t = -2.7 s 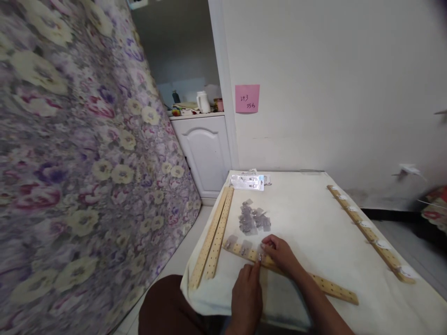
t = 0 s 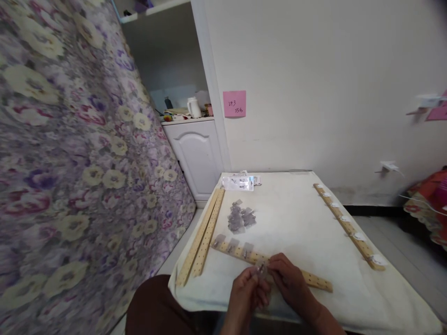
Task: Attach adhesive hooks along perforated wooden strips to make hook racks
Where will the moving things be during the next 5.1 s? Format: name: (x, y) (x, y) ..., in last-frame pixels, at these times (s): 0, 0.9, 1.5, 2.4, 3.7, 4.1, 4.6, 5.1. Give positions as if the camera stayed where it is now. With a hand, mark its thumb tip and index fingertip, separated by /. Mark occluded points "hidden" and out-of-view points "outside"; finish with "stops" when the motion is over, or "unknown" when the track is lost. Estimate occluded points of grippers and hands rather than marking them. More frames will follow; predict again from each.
clear adhesive hook: (261, 270) (266, 273) (264, 260) stops
left hand: (261, 272)/(263, 274) (266, 278)/(269, 277) (259, 278)/(257, 267) (254, 293)/(264, 267) (255, 291)/(262, 266) stops
right hand: (274, 271)/(268, 272) (274, 266)/(270, 261) (267, 252)/(265, 253) (268, 251)/(265, 251) (269, 251)/(266, 252) (269, 251)/(266, 252) (265, 258)/(265, 252) (266, 256)/(265, 251)

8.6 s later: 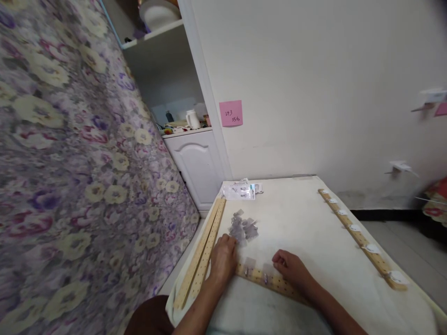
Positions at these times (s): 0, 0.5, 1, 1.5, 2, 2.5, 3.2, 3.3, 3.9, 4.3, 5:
clear adhesive hook: hidden (238, 234) (273, 258) (294, 282) (291, 282) stops
right hand: (278, 264)/(275, 266) (277, 263)/(276, 265) (276, 253)/(277, 255) (294, 272)/(297, 272) (292, 273)/(292, 274) (292, 274)/(291, 274) (293, 274)/(293, 275) (293, 274)/(293, 275) (293, 275)/(293, 275) (293, 275)/(293, 275) (289, 280)/(289, 273)

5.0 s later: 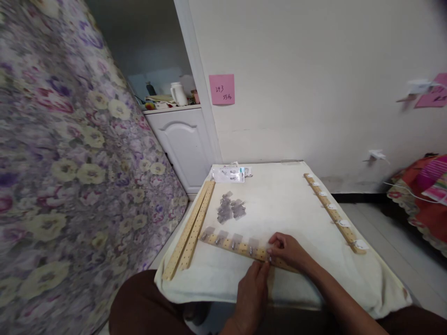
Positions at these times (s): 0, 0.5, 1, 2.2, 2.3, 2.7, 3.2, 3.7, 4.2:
clear adhesive hook: hidden hidden hidden (239, 215) (244, 217) (278, 234) (292, 240) (288, 252) (283, 259)
left hand: (263, 282)/(271, 262) (264, 281)/(272, 263) (264, 282)/(273, 262) (234, 218)/(236, 219) (237, 220)/(240, 223) (271, 239)/(273, 243) (260, 245)/(262, 244) (270, 271)/(265, 255) (269, 279)/(269, 258)
right hand: (270, 252)/(271, 246) (271, 254)/(271, 246) (271, 254)/(271, 246) (276, 244)/(275, 243) (277, 242)/(275, 242) (282, 230)/(281, 231) (293, 229)/(293, 234) (286, 242)/(280, 238) (283, 251)/(271, 242)

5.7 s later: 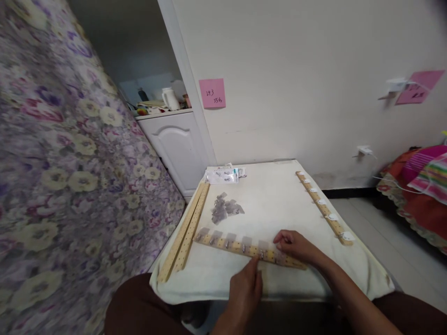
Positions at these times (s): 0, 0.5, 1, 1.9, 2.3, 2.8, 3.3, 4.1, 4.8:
left hand: (258, 275)/(259, 257) (276, 287)/(281, 268) (278, 286)/(281, 264) (274, 285)/(281, 263) (275, 287)/(281, 263) (275, 286)/(280, 263) (276, 286)/(281, 264) (271, 288)/(278, 273) (275, 286)/(279, 262)
right hand: (278, 248)/(276, 245) (282, 247)/(278, 245) (282, 247)/(278, 244) (284, 253)/(279, 246) (284, 255)/(279, 246) (284, 250)/(278, 240) (288, 243)/(287, 241) (295, 259)/(293, 251) (288, 245)/(290, 250)

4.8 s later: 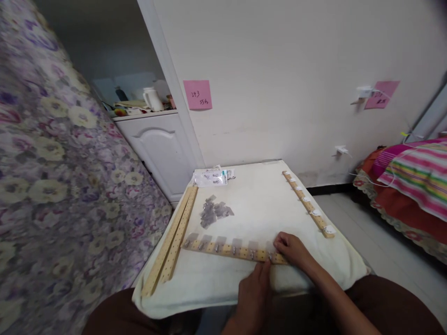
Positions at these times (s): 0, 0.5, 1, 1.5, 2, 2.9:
right hand: (277, 244)/(279, 249) (277, 243)/(279, 247) (277, 243)/(279, 248) (277, 244)/(278, 247) (273, 251)/(275, 247) (287, 262)/(287, 251)

